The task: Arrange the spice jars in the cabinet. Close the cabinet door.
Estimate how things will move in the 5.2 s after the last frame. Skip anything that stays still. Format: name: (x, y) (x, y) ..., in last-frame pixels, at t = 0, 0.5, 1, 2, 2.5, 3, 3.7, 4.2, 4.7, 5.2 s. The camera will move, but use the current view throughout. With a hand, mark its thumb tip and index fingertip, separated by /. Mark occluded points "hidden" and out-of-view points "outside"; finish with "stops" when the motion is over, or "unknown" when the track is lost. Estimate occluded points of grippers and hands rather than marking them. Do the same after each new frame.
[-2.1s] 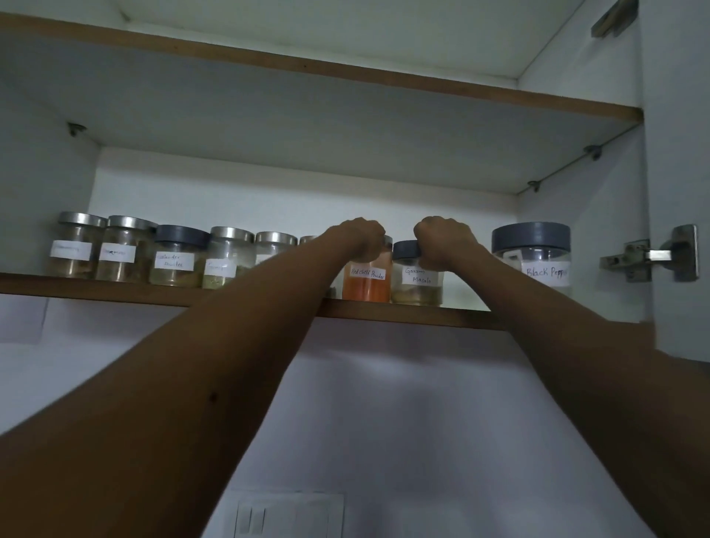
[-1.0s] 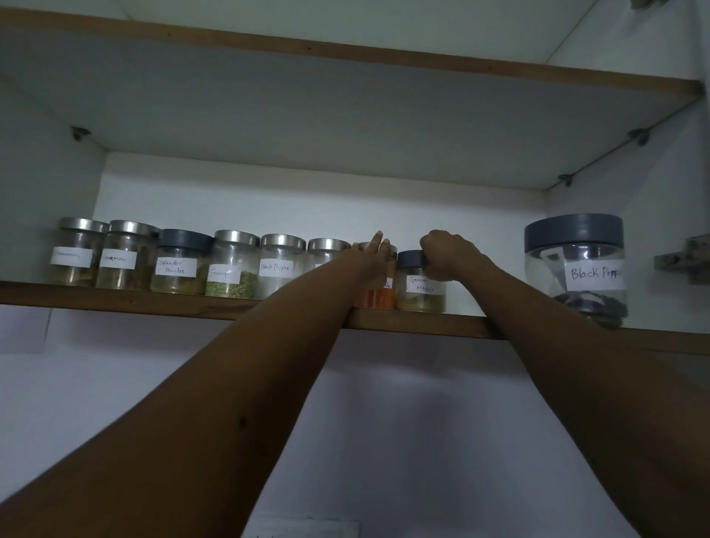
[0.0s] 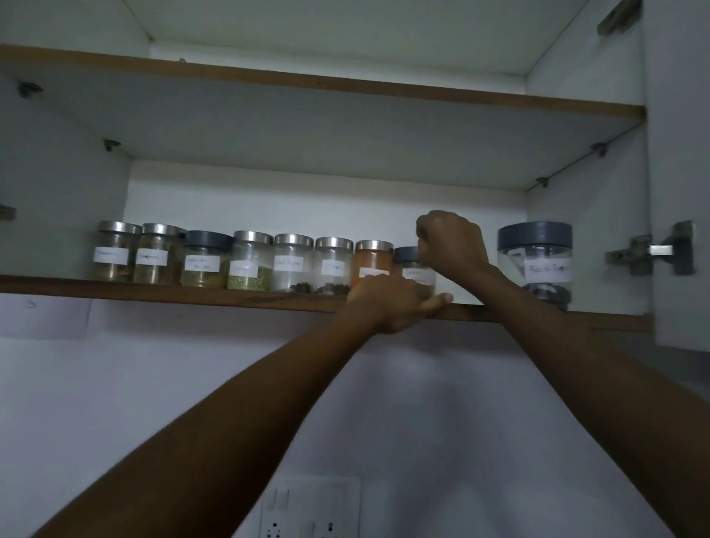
gray-lidded black pepper jar: (535, 265) (532, 266) (512, 267) (459, 276) stops
wood-grain cabinet door: (681, 155) (681, 155) (681, 155) (681, 155) (681, 155) (681, 155) (681, 155) (681, 155) (681, 155) outside
left hand: (449, 296)/(426, 304) (455, 316)/(430, 299) (454, 316)/(429, 298) (455, 315)/(424, 298) (457, 314)/(422, 298) (455, 315)/(410, 300) (445, 282)/(436, 291) unknown
right hand: (429, 238)/(429, 239) (528, 233)/(532, 217) (546, 244)/(517, 227) (463, 263)/(462, 264) (462, 262)/(460, 261) (458, 247)/(452, 244) (584, 255)/(549, 263) unknown

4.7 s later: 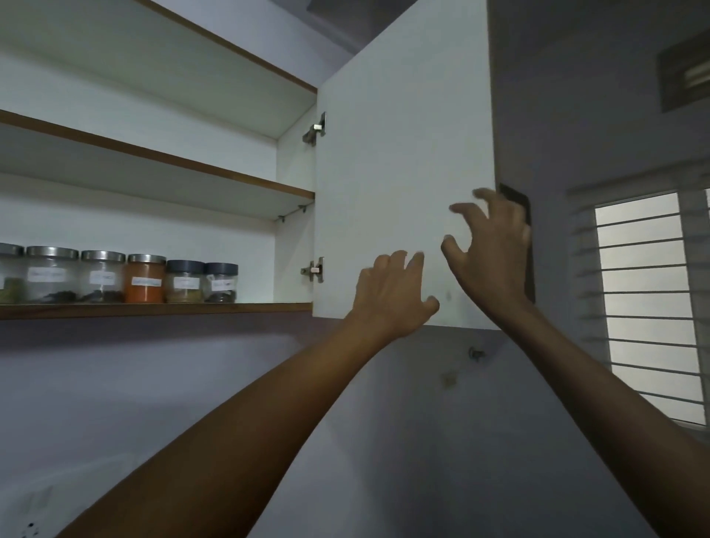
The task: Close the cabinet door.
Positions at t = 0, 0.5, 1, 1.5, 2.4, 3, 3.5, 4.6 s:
wood-grain cabinet door: (402, 172) (411, 176) (404, 178) (364, 163) (247, 167) (222, 183) (222, 189) (228, 176)
left hand: (434, 293)/(420, 247) (515, 318)/(470, 265) (495, 315)/(451, 268) (425, 318)/(387, 264) (179, 328)/(170, 290) (91, 326)/(91, 317) (87, 320)/(102, 326) outside
right hand: (449, 232)/(457, 204) (480, 255)/(494, 228) (459, 250)/(464, 234) (384, 247)/(391, 223) (156, 253)/(196, 220) (90, 269)/(121, 236) (77, 292)/(114, 251) outside

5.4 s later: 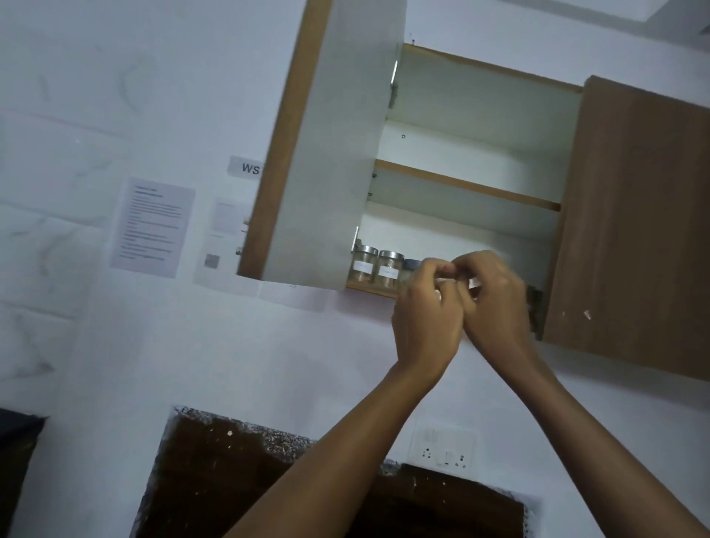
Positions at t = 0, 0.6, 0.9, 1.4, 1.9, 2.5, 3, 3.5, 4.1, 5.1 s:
wood-grain cabinet door: (327, 139) (327, 139) (371, 55) (375, 68) (406, 111) (460, 151) (474, 172) (457, 185) (432, 188) (413, 192)
left hand: (445, 280)/(459, 270) (300, 149)/(347, 136) (315, 199)/(304, 135) (309, 205)/(285, 151) (382, 226)/(356, 167) (572, 238)/(527, 187) (606, 292)/(579, 242) (588, 311)/(574, 270) (546, 336)/(538, 297) (521, 361)/(510, 320)
right hand: (460, 279)/(450, 274) (331, 148)/(334, 99) (327, 186)/(318, 134) (324, 174)/(298, 119) (413, 178)/(391, 141) (573, 220)/(568, 207) (597, 290)/(609, 257) (585, 310)/(588, 276) (537, 328)/(561, 304) (499, 352)/(527, 318)

